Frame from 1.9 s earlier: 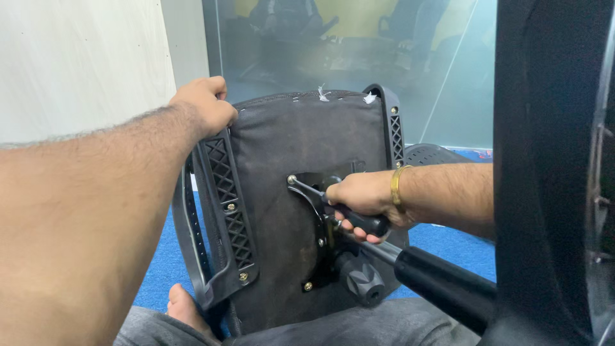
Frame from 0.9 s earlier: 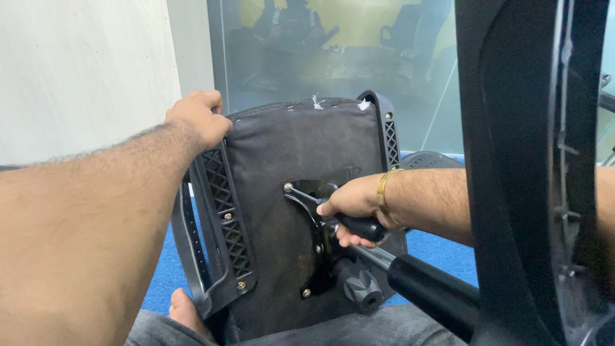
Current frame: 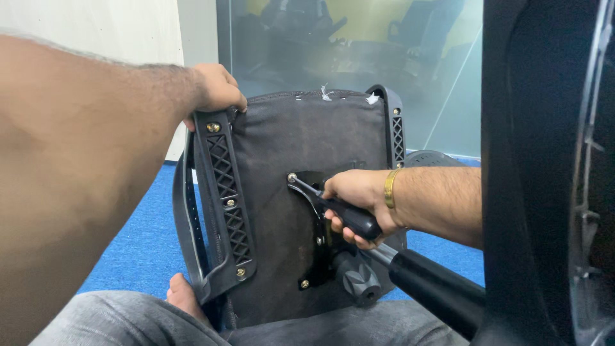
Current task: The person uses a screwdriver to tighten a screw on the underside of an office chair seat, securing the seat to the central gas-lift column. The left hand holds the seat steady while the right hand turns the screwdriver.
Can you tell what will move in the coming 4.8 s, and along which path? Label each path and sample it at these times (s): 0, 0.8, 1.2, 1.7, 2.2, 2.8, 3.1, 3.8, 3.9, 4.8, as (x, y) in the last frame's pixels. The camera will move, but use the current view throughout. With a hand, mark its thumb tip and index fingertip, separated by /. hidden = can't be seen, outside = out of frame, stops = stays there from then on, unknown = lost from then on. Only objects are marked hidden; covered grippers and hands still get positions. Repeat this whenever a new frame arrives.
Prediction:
black-handled screwdriver: (334, 205) (336, 204) (338, 211) (340, 193) (339, 201) (334, 197) (336, 203) (339, 197) (338, 197) (337, 204)
right hand: (324, 197)/(331, 214) (324, 196)/(340, 217) (326, 201)/(339, 220) (335, 203)/(365, 209) (327, 199)/(344, 221) (329, 195)/(342, 214) (324, 199)/(333, 215) (329, 198)/(349, 211) (328, 198)/(348, 212) (323, 199)/(334, 216)

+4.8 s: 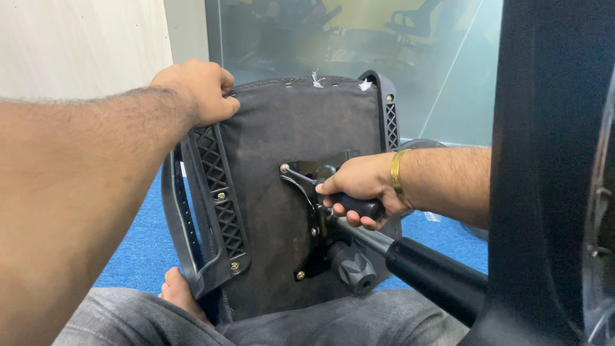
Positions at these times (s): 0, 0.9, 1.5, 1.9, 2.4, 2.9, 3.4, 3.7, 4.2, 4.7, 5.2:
black-handled screwdriver: (332, 193) (337, 185) (331, 189) (334, 173) (329, 187) (335, 181) (330, 190) (332, 177) (336, 191) (338, 174) (336, 172)
right hand: (318, 189)/(330, 205) (330, 187)/(349, 201) (328, 200)/(354, 217) (338, 187)/(356, 189) (322, 198)/(337, 213) (324, 187)/(344, 198) (324, 193)/(348, 212) (328, 182)/(357, 194) (331, 193)/(342, 206) (336, 184)/(376, 191) (336, 183)/(367, 175)

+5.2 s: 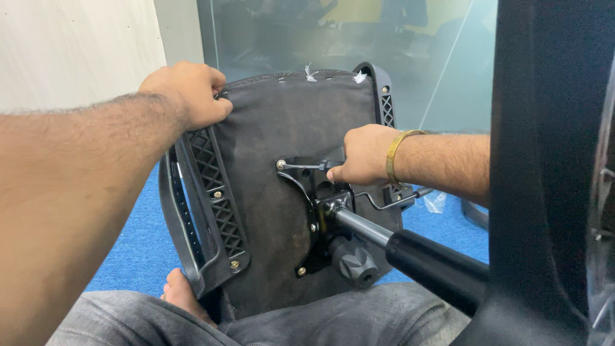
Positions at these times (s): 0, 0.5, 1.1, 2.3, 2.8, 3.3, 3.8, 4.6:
black-handled screwdriver: (332, 167) (332, 162) (337, 177) (335, 186) (328, 183) (334, 183) (326, 182) (334, 188)
left hand: (217, 108)/(211, 104) (217, 108)/(211, 104) (219, 109)/(213, 104) (218, 108)/(211, 106) (227, 107)/(222, 91) (220, 110)/(213, 102) (223, 114)/(211, 111) (219, 111)/(210, 108)
right hand: (332, 178)/(364, 168) (332, 176)/(363, 167) (332, 176)/(347, 194) (323, 186)/(337, 200) (321, 194)/(348, 213) (320, 184)/(336, 200) (319, 183)/(345, 208) (327, 182)/(336, 203)

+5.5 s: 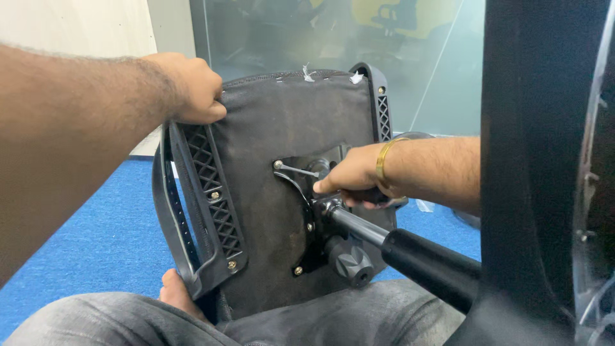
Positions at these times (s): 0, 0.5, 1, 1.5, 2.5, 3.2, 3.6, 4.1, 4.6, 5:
right hand: (315, 189)/(348, 203) (317, 188)/(340, 211) (315, 181)/(332, 198) (322, 180)/(347, 192) (318, 181)/(333, 199) (317, 181)/(336, 199) (326, 187)/(344, 207) (324, 186)/(337, 195) (335, 185)/(351, 186) (324, 185)/(337, 193)

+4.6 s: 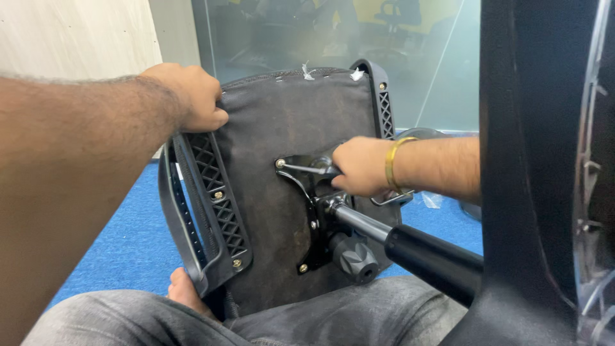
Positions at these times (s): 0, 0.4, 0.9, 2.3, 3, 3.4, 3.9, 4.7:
right hand: (337, 183)/(353, 183) (325, 183)/(339, 191) (330, 188)/(357, 205) (320, 182)/(338, 204) (327, 178)/(362, 188) (327, 176)/(362, 185) (323, 187)/(358, 203) (326, 181)/(336, 198)

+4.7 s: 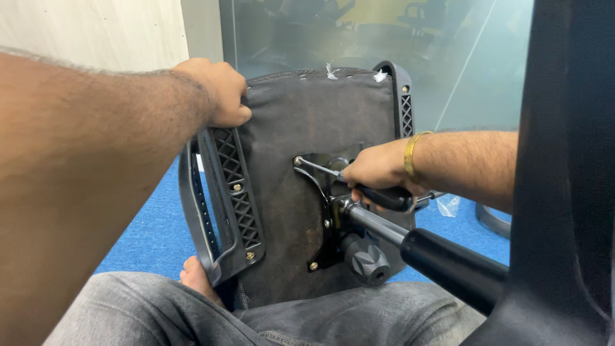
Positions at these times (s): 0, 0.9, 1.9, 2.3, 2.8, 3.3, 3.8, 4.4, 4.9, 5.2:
black-handled screwdriver: (353, 183) (345, 172) (346, 176) (348, 185) (345, 179) (346, 191) (351, 173) (348, 178) stops
right hand: (343, 180)/(353, 197) (342, 178)/(369, 193) (345, 185)/(370, 193) (332, 180)/(348, 202) (341, 186)/(363, 194) (334, 184)/(346, 203) (350, 184)/(370, 188) (346, 189)/(364, 197) (337, 180)/(353, 194) (338, 184)/(355, 198)

